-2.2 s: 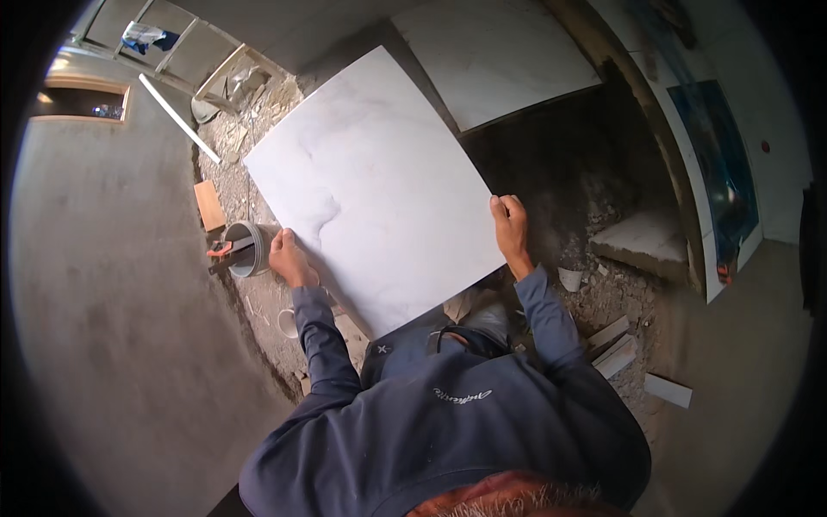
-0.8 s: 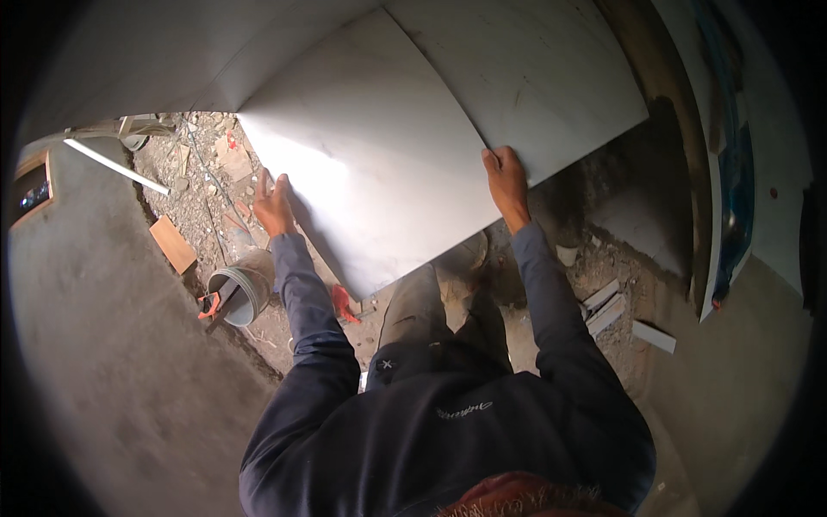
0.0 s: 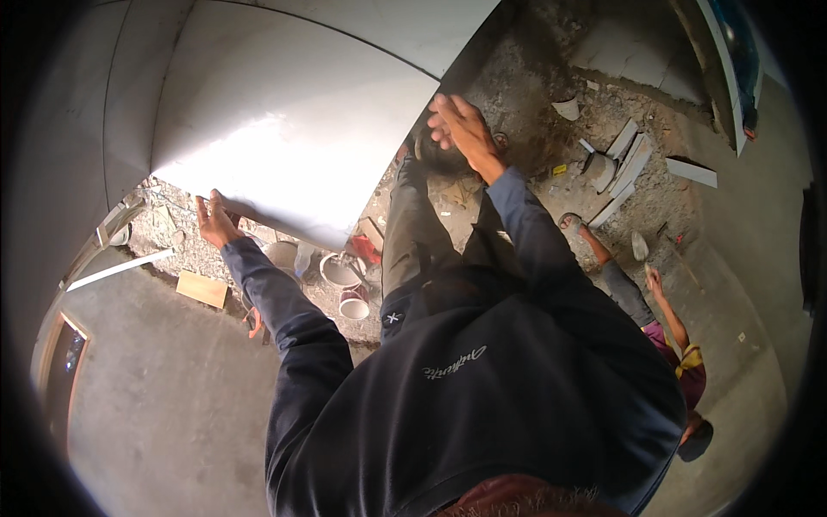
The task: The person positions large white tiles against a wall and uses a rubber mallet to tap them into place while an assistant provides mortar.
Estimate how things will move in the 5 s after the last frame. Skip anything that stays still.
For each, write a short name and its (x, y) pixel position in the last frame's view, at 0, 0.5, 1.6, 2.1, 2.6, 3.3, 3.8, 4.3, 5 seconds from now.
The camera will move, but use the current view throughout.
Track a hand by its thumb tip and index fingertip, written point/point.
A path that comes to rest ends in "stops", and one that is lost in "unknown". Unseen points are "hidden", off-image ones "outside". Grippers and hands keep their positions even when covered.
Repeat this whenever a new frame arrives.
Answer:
large white marble-look tile: (284, 123) (286, 116) (288, 122) (288, 123) (278, 108) stops
left hand: (215, 193)/(199, 196) (214, 188)/(198, 192) (265, 104)/(233, 103) (266, 111)/(234, 109) (271, 106)/(243, 103) (276, 104)/(247, 99) (272, 101)/(244, 94) (264, 101)/(237, 92) (257, 102)/(229, 100)
right hand: (438, 99)/(433, 112) (428, 83)/(424, 99) (309, 95)/(308, 51) (308, 106)/(299, 64) (285, 24)/outside (220, 49)/(213, 17) (214, 51)/(208, 26) (221, 63)/(216, 30) (254, 88)/(242, 53)

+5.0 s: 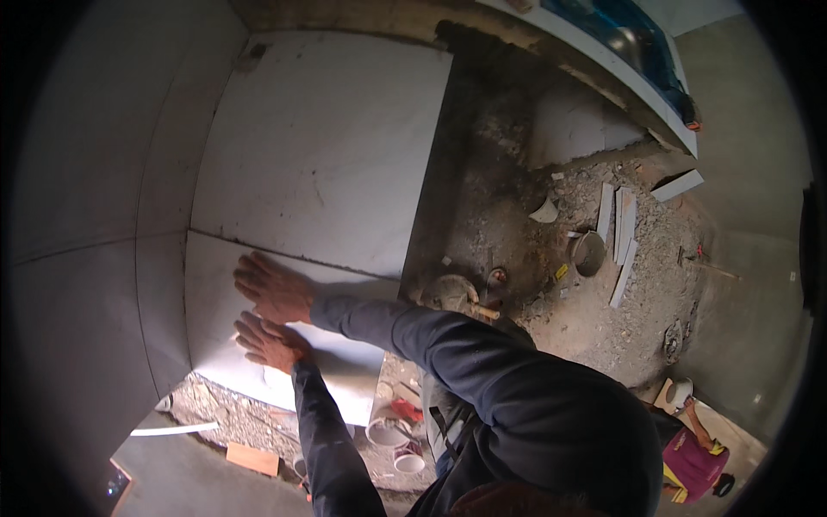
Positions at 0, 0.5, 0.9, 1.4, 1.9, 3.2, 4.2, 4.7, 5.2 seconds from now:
rubber mallet with wooden handle: (519, 5) (519, 5) (519, 5) outside outside (344, 286) (217, 260) (208, 268) (208, 263)
left hand: (265, 319)/(242, 315) (268, 313)/(246, 309) (262, 318)/(241, 313) (260, 322)/(239, 319) (266, 310)/(245, 301) (318, 328)/(267, 314) (310, 331)/(263, 311) (298, 346)/(240, 329) (289, 335)/(234, 320)
right hand: (258, 310)/(241, 282) (304, 283)/(290, 267) outside outside outside (391, 314)/(403, 295) (245, 281)/(254, 261) (235, 284)/(243, 265) (229, 275)/(235, 257)

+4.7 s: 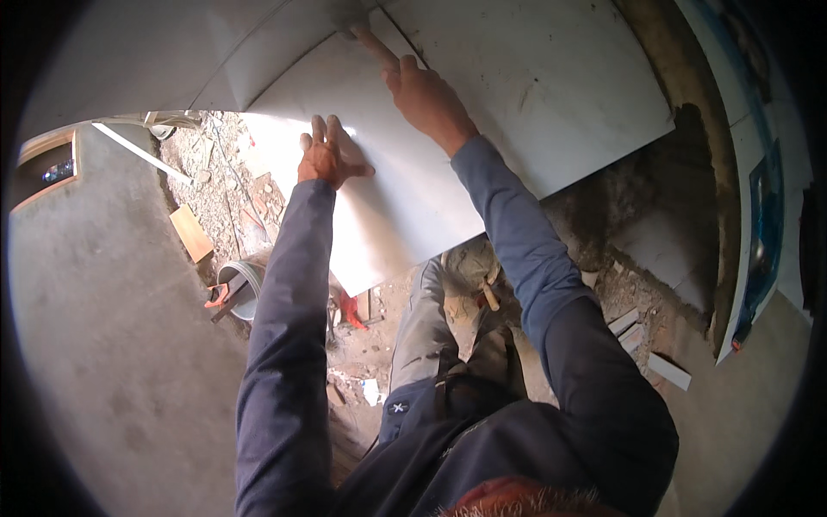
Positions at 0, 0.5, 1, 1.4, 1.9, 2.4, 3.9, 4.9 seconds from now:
rubber mallet with wooden handle: (373, 45) (383, 42) (331, 67) (317, 52) (470, 109) (440, 200) (354, 55) (270, 102)
left hand: (368, 179)/(331, 118) (372, 164)/(334, 106) (372, 164)/(335, 107) (369, 160)/(331, 105) (370, 154)/(336, 103) (363, 153)/(330, 109) (377, 158)/(335, 101) (379, 161)/(344, 108)
right hand: (386, 80)/(408, 74) (391, 68)/(410, 62) (347, 95)/(369, 83) (347, 85)/(373, 78) (476, 124)/(496, 114) (471, 241)/(489, 231) (384, 96)/(399, 77) (299, 110)/(318, 91)

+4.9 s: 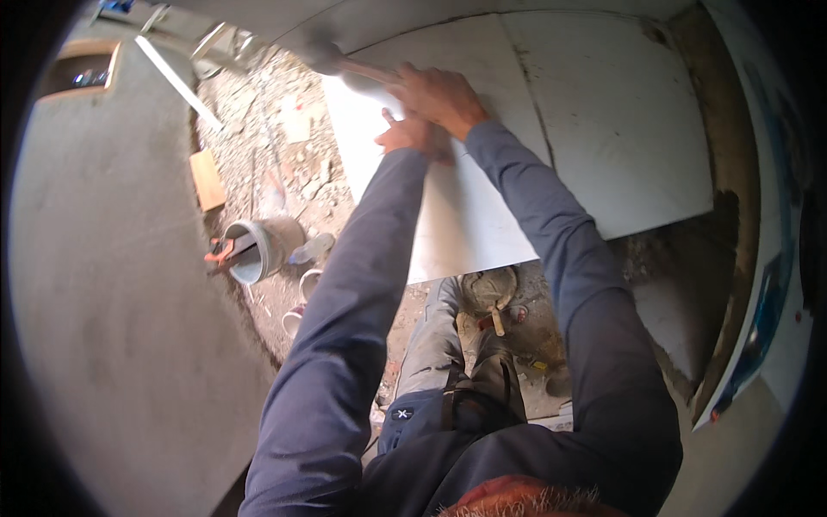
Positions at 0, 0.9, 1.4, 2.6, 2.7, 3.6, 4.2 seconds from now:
rubber mallet with wooden handle: (359, 70) (491, 57) (485, 42) (550, 152) (555, 154) (508, 229) (449, 93)
left hand: (446, 165)/(424, 101) (445, 151)/(410, 90) (442, 149)/(405, 90) (438, 137)/(408, 87) (440, 141)/(411, 90) (410, 218)/(414, 159) (414, 197)/(410, 143)
right hand: (390, 88)/(411, 76) (492, 90)/(512, 97) (491, 92)/(509, 97) (550, 168)/(568, 153) (550, 168)/(569, 153) (516, 285)/(532, 285) (439, 145)/(462, 142)

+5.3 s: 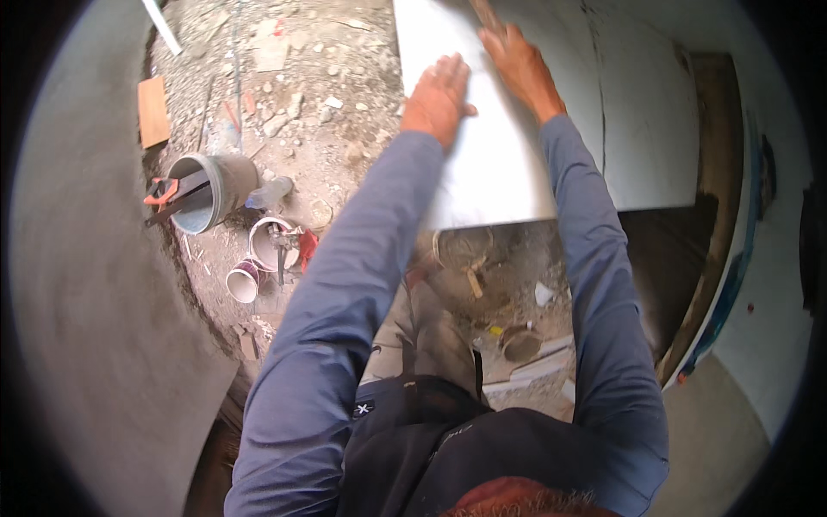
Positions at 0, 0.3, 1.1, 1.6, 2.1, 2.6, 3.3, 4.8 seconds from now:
rubber mallet with wooden handle: (482, 13) (547, 110) (589, 167) (583, 197) (574, 220) (607, 163) (579, 11) (553, 9)
left hand: (469, 108)/(460, 64) (453, 122)/(462, 61) (419, 110)/(432, 63) (473, 170)/(469, 104) (469, 165)/(466, 101) (489, 166)/(477, 93) (458, 82)/(436, 17) (459, 76)/(433, 11)
right hand: (483, 34)/(501, 37) (537, 145)/(549, 152) (561, 214)/(569, 222) (553, 248)/(558, 253) (553, 250)/(560, 255) (589, 214)/(591, 219) (565, 44)/(576, 58) (545, 51)/(556, 63)

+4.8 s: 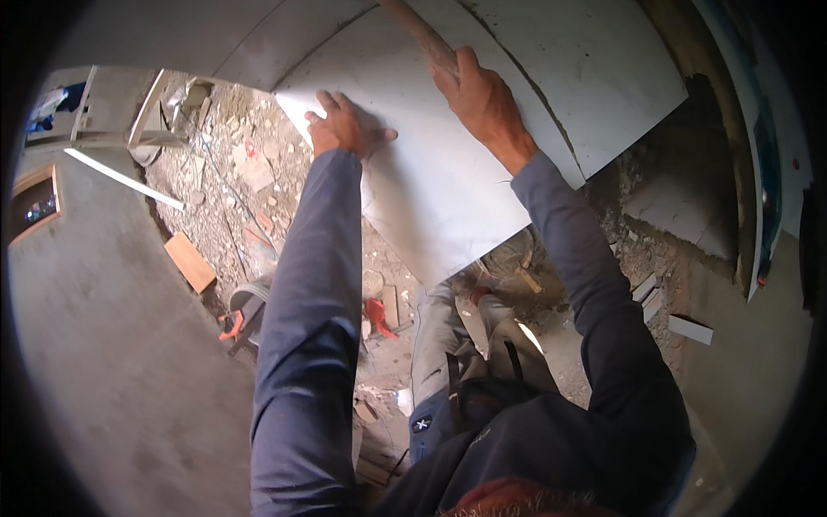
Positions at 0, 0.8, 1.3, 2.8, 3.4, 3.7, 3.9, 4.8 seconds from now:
rubber mallet with wooden handle: (416, 26) (362, 44) (309, 79) (473, 36) (477, 24) (494, 28) outside (469, 31)
left hand: (391, 138)/(335, 94) (395, 126)/(333, 86) (441, 193)/(386, 149) (427, 189)/(373, 139) (416, 99)/(388, 58) (409, 95)/(389, 57) (428, 96)/(395, 59) (421, 98)/(383, 50)
right hand: (436, 74)/(458, 72) (389, 78)/(418, 72) (354, 119)/(381, 104) (478, 74)/(496, 78) (475, 76)/(493, 74) (475, 63)/(491, 63) (470, 54)/(481, 51) (489, 100)/(512, 103)

